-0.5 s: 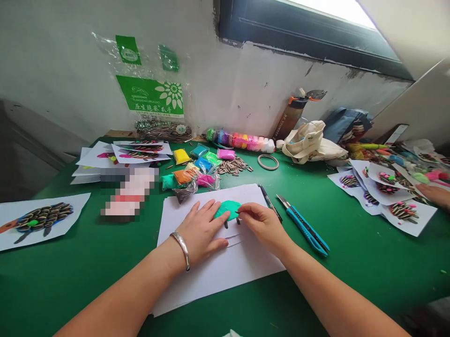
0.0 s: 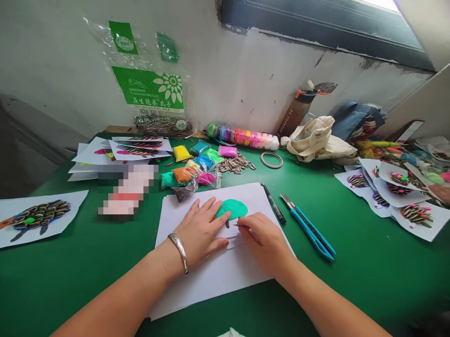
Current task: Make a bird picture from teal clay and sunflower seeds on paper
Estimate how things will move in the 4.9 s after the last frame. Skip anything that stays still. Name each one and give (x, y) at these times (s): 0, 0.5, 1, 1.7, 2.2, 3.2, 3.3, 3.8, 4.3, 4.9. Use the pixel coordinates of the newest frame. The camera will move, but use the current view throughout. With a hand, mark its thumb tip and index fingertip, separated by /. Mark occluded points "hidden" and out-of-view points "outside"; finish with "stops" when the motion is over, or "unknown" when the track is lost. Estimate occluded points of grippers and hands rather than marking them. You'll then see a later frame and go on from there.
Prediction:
striped sunflower seed: (236, 224) (229, 226) (229, 225) (250, 214) (240, 220) (240, 219) (241, 219) (240, 219) (243, 215) (246, 212)
left hand: (225, 239)/(231, 215) (225, 241)/(231, 219) (224, 241)/(230, 219) (222, 240)/(231, 217) (224, 240)/(228, 227) (222, 239)/(229, 227) (222, 239)/(229, 226) (221, 238)/(230, 226) (221, 238)/(230, 227) (217, 230)/(225, 220)
right hand: (244, 227)/(236, 227) (239, 226)/(231, 232) (239, 225)/(232, 232) (256, 215)/(250, 216) (249, 224)/(243, 227) (248, 222)/(244, 225) (249, 221)/(243, 224) (249, 221)/(243, 224) (251, 217)/(246, 220) (253, 214)/(249, 216)

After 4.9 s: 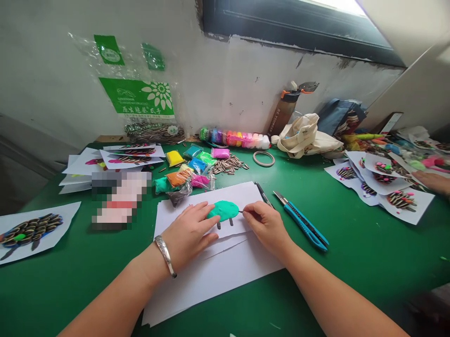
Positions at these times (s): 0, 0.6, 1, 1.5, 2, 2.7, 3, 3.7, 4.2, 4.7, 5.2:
striped sunflower seed: (241, 212) (240, 212) (240, 213) (234, 216) (223, 223) (221, 227) (221, 228) (221, 226) (224, 224) stops
left hand: (213, 231)/(221, 221) (217, 235)/(221, 231) (216, 238)/(221, 230) (210, 238)/(217, 220) (215, 241)/(217, 221) (217, 237)/(217, 216) (216, 237)/(217, 217) (215, 236)/(216, 217) (215, 227)/(217, 209) (216, 221)/(216, 206) (217, 220)/(216, 205)
right hand: (248, 213)/(244, 215) (246, 214)/(242, 216) (246, 214)/(242, 215) (239, 217)/(235, 223) (231, 224)/(230, 229) (227, 227)/(229, 237) (226, 228)/(228, 237) (227, 227)/(228, 234) (230, 225)/(231, 234) stops

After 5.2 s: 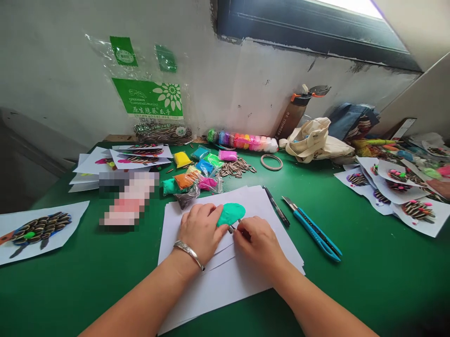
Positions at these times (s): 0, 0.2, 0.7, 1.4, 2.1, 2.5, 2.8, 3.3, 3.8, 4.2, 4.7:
striped sunflower seed: (233, 228) (233, 230) (235, 228) (248, 217) (245, 221) (244, 222) (244, 221) (241, 223) (240, 224) stops
left hand: (225, 224)/(224, 208) (225, 224)/(224, 208) (225, 221)/(223, 207) (229, 222)/(224, 207) (233, 226)/(234, 214) (239, 237)/(240, 224) (240, 237)/(241, 224) (237, 236)/(240, 225) (234, 238)/(236, 231) stops
right hand: (239, 231)/(241, 238) (239, 231)/(242, 239) (241, 231)/(243, 237) (252, 222)/(254, 229) (251, 223)/(253, 232) (250, 224)/(252, 233) (250, 224)/(253, 233) (247, 226)/(250, 234) (246, 227)/(248, 235) (244, 227)/(245, 235) (244, 228)/(245, 237)

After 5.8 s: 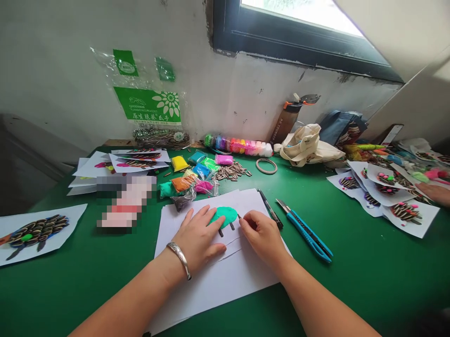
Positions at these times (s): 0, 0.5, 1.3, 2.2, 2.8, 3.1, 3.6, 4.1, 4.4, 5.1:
striped sunflower seed: (239, 216) (241, 211) (238, 198) (239, 203) (238, 204) (238, 205) (238, 206) (237, 205) (237, 204) (238, 201)
left hand: (221, 244)/(226, 220) (202, 216)/(209, 210) (202, 217)/(211, 220) (197, 220)/(214, 216) (198, 235)/(219, 230) (202, 235)/(221, 228) (206, 231)/(223, 222) (210, 228)/(224, 221) (208, 227)/(224, 219) (206, 230)/(225, 216)
right hand: (245, 220)/(245, 227) (245, 214)/(246, 221) (244, 200)/(242, 202) (245, 204)/(242, 207) (246, 207)/(243, 210) (246, 206)/(244, 209) (244, 207)/(242, 210) (244, 207)/(242, 210) (244, 206)/(241, 208) (244, 203)/(237, 203)

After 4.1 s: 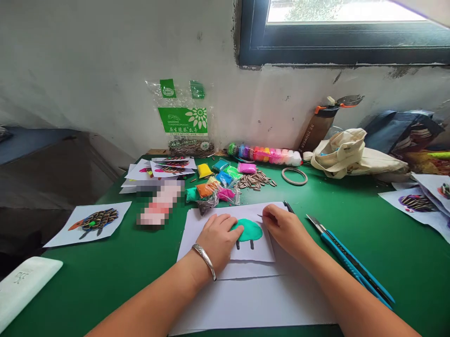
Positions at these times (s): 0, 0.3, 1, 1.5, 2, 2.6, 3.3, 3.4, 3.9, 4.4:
striped sunflower seed: (259, 215) (260, 214) (261, 211) (257, 215) (232, 226) stops
left hand: (231, 235)/(245, 230) (229, 234)/(245, 229) (227, 237)/(247, 225) (215, 231)/(228, 238) (221, 235)/(226, 243) (225, 234)/(228, 241) (224, 235)/(227, 241) (224, 235)/(227, 242) (223, 235)/(226, 242) (215, 237)/(223, 245)
right hand: (267, 217)/(265, 221) (268, 217)/(264, 219) (268, 214)/(260, 213) (262, 218)/(256, 215) (236, 223)/(232, 228) (235, 224)/(235, 233) (233, 223)/(231, 228) (237, 220)/(230, 218) (243, 229)/(240, 237) (256, 206)/(249, 207)

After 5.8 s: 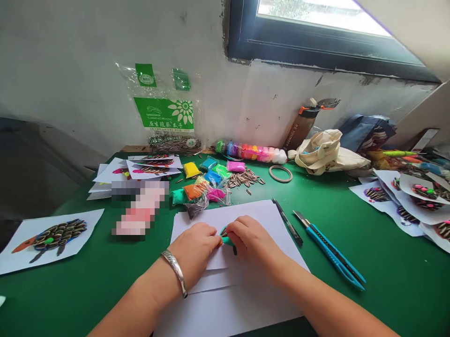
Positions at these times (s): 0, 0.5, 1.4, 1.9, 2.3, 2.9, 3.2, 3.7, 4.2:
striped sunflower seed: (249, 192) (249, 192) (249, 192) (249, 192) (249, 192) (242, 199) (227, 237) (224, 241) (225, 241)
right hand: (232, 233)/(228, 239) (230, 235)/(229, 239) (237, 233)/(240, 242) (233, 235)/(236, 242) (254, 204)/(250, 210) (249, 201)/(241, 204) (233, 238)/(226, 244) (228, 237)/(225, 242) (230, 238)/(227, 245)

